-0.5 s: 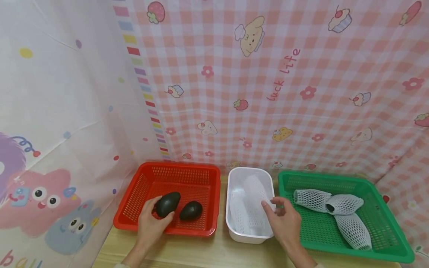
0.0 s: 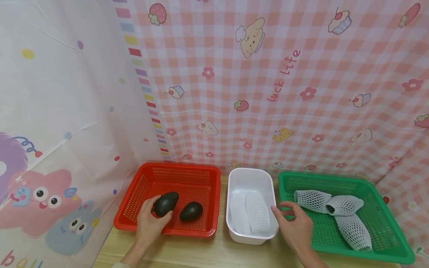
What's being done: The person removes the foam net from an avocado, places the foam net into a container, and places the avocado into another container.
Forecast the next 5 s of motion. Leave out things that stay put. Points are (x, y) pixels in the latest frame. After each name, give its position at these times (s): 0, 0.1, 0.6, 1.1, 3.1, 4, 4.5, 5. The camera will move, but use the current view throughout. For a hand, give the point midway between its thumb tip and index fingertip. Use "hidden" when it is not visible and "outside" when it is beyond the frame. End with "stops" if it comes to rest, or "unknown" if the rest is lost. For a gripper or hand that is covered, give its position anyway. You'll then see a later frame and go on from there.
dark avocado: (166, 203) (166, 203) (165, 203) (167, 204) (169, 209) (171, 212) stops
white foam net: (353, 231) (353, 231) (353, 231) (353, 231) hidden hidden (356, 220) (355, 217)
dark avocado: (354, 232) (354, 232) (354, 232) (354, 232) hidden hidden (358, 221) (358, 219)
right hand: (273, 202) (277, 203) (298, 205) (313, 204) unknown

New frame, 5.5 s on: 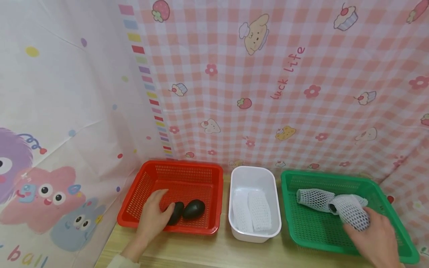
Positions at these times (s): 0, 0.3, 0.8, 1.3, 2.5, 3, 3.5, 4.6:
white foam net: (353, 213) (346, 213) (329, 218) (315, 222) (279, 245) (268, 252) hidden (251, 262)
dark avocado: (355, 216) (349, 216) (332, 221) (318, 227) (282, 248) (271, 255) hidden (253, 263)
left hand: (173, 194) (177, 195) (184, 198) (191, 202) (203, 211) (211, 219) (218, 231) (234, 254)
right hand: (347, 211) (341, 210) (324, 214) (310, 220) (276, 241) (266, 247) unknown

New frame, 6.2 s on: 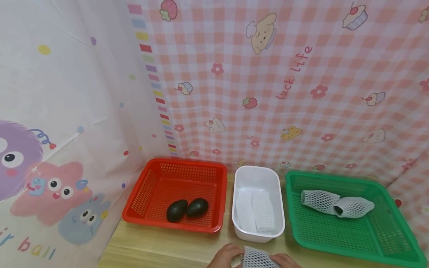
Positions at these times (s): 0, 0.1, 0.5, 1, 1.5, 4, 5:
white foam net: (259, 260) (259, 260) (258, 260) (258, 260) (258, 260) (276, 251) (280, 221)
dark avocado: (259, 262) (259, 262) (255, 262) (248, 263) (247, 263) (212, 239) (185, 210)
left hand: (242, 252) (243, 252) (246, 256) (249, 257) (252, 258) (215, 235) (190, 206)

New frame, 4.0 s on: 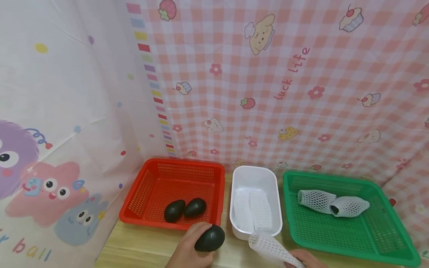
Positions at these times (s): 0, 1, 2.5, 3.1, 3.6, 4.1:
white foam net: (273, 250) (277, 220) (273, 199) (255, 211) stops
dark avocado: (210, 239) (183, 210) (161, 197) stops
left hand: (213, 235) (188, 207) (165, 194) (164, 194) (162, 195) (162, 198)
right hand: (281, 251) (283, 225) (276, 206) (268, 208) (280, 205) (295, 201)

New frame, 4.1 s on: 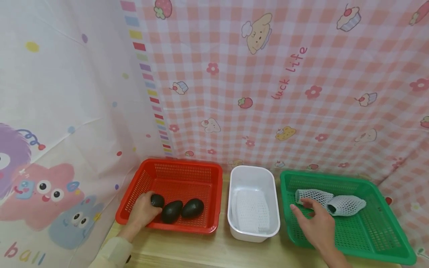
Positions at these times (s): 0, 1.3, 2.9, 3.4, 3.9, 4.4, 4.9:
dark avocado: (157, 201) (158, 202) (158, 203) (157, 204) (154, 207) stops
avocado in white foam net: (347, 205) (341, 204) (341, 209) (341, 208) (342, 207) (343, 205) (336, 206)
left hand: (159, 198) (159, 200) (159, 201) (158, 201) (156, 200) (155, 192) (164, 191)
right hand: (292, 200) (326, 193) (337, 209) unknown

